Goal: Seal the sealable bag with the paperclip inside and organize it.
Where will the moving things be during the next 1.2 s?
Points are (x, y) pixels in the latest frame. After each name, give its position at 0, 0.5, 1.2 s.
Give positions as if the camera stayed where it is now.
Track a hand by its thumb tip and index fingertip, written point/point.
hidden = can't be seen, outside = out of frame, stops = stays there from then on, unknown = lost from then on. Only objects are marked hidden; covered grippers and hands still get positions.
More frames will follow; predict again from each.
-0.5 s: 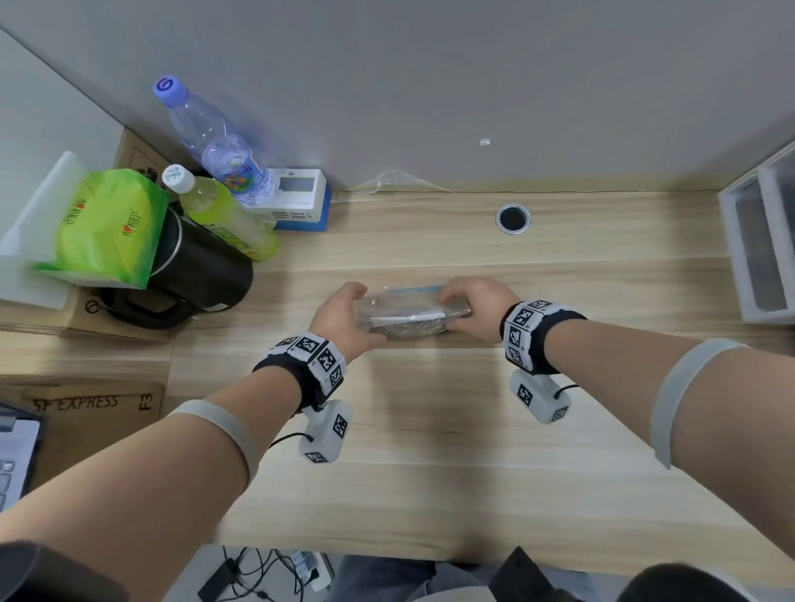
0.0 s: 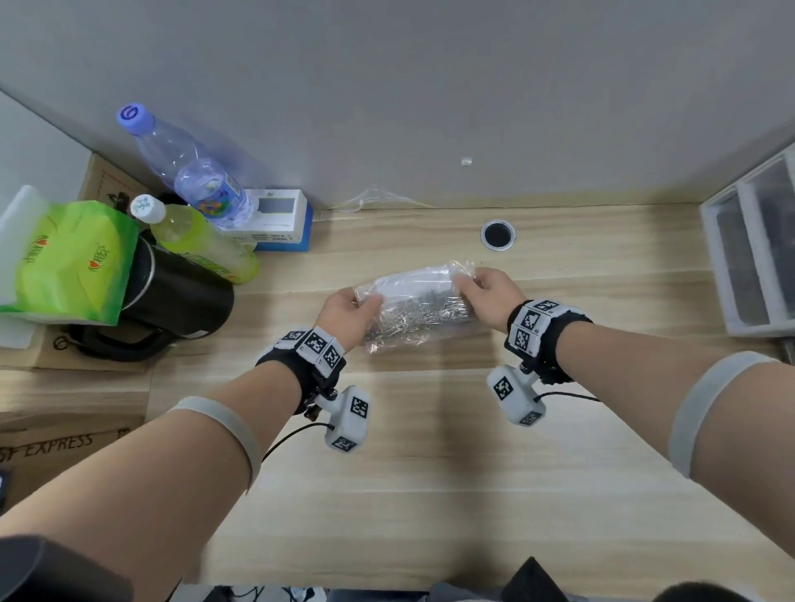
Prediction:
clear plastic bag of paperclips: (416, 305) (443, 274) (441, 272)
left hand: (379, 293)/(373, 304) (418, 279)/(384, 259) (426, 302)/(421, 295)
right hand: (454, 272)/(466, 297) (470, 274)/(491, 256) (460, 295)/(458, 282)

